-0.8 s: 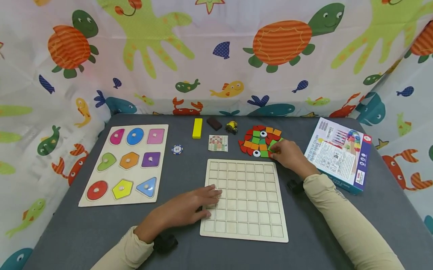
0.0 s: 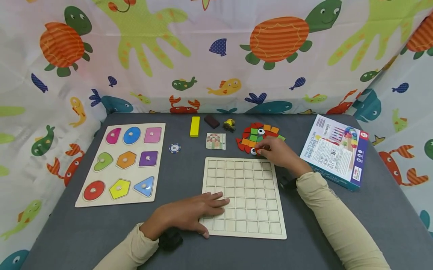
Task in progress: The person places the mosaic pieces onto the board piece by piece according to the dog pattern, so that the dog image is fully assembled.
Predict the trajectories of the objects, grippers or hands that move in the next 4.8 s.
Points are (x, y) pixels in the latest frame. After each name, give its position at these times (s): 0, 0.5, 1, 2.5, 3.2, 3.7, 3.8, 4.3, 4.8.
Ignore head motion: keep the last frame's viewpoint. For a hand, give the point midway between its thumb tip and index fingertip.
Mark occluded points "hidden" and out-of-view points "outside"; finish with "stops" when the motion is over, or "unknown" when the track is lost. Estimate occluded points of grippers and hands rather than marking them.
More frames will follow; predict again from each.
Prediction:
red quarter-circle tile: (258, 151) (233, 155) (222, 163) stops
orange square tile: (261, 145) (261, 145) (261, 145) (260, 145) (259, 144) (247, 149) (244, 152) (230, 163) (229, 164)
right hand: (258, 150) (234, 153) (221, 162) (261, 143) (259, 144) (248, 147) (245, 150) (231, 160) (229, 162)

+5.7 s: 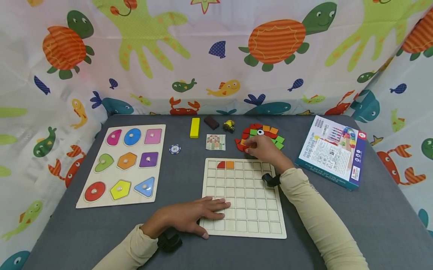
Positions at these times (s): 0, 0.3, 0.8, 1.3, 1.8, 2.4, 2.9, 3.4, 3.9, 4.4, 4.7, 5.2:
red quarter-circle tile: (246, 150) (247, 149) (247, 149) (250, 145) (240, 159) (237, 164) stops
red quarter-circle tile: (240, 148) (240, 148) (240, 148) (240, 148) (240, 148) (240, 148) (240, 148) (240, 148) (240, 146) (234, 147) (222, 155) (211, 171)
right hand: (246, 148) (244, 150) (249, 147) (250, 148) (240, 156) (236, 163) (242, 152) (239, 146) (240, 145) (235, 147) (224, 154) (212, 168)

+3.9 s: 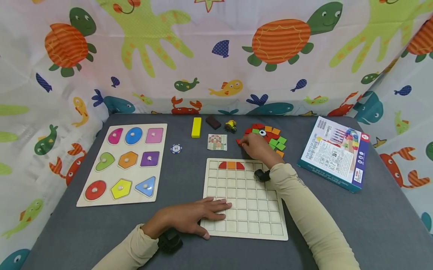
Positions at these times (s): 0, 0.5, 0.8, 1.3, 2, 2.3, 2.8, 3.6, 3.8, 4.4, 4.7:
red quarter-circle tile: (242, 146) (235, 148) (224, 155) (213, 171) stops
green square tile: (265, 154) (265, 154) (265, 154) (265, 154) (265, 154) (265, 154) (265, 154) (265, 155) (264, 155) (252, 155) (239, 157)
right hand: (242, 145) (237, 147) (226, 154) (214, 168) (215, 171) (214, 171) (227, 157) (262, 152) (263, 153) (250, 153) (238, 156)

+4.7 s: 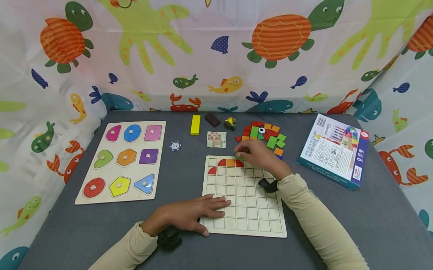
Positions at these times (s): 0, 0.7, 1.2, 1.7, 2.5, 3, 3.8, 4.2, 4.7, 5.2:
green square tile: (239, 155) (212, 177) stops
red quarter-circle tile: (246, 133) (246, 133) (246, 133) (246, 134) (246, 134) (246, 134) (246, 136) (239, 139) (223, 161) (213, 184)
right hand: (237, 154) (212, 173) (212, 174) (231, 147) (246, 133) (247, 132) (247, 136) (242, 141) (224, 160) (215, 181)

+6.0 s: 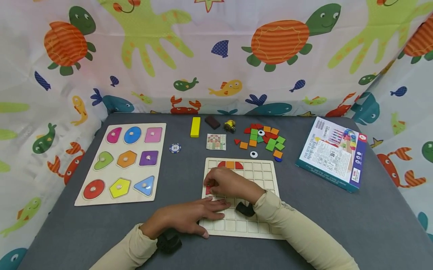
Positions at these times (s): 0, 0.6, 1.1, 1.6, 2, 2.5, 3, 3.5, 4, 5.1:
round white eye tile: (254, 154) (254, 154) (254, 154) (254, 153) (251, 153) (241, 156) (228, 161) (220, 172) stops
right hand: (210, 189) (222, 169) (248, 153) (252, 152) (252, 152) (241, 154) (228, 160) (220, 170) (221, 168) (236, 140)

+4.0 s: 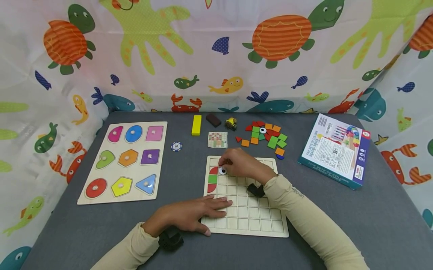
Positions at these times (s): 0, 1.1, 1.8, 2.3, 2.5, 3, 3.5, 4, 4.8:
small red triangle tile: (238, 139) hidden (237, 144) (231, 171) stops
right hand: (223, 166) (238, 138) (238, 142) (232, 168) (231, 172) (233, 167) (252, 147) (262, 132) (262, 133)

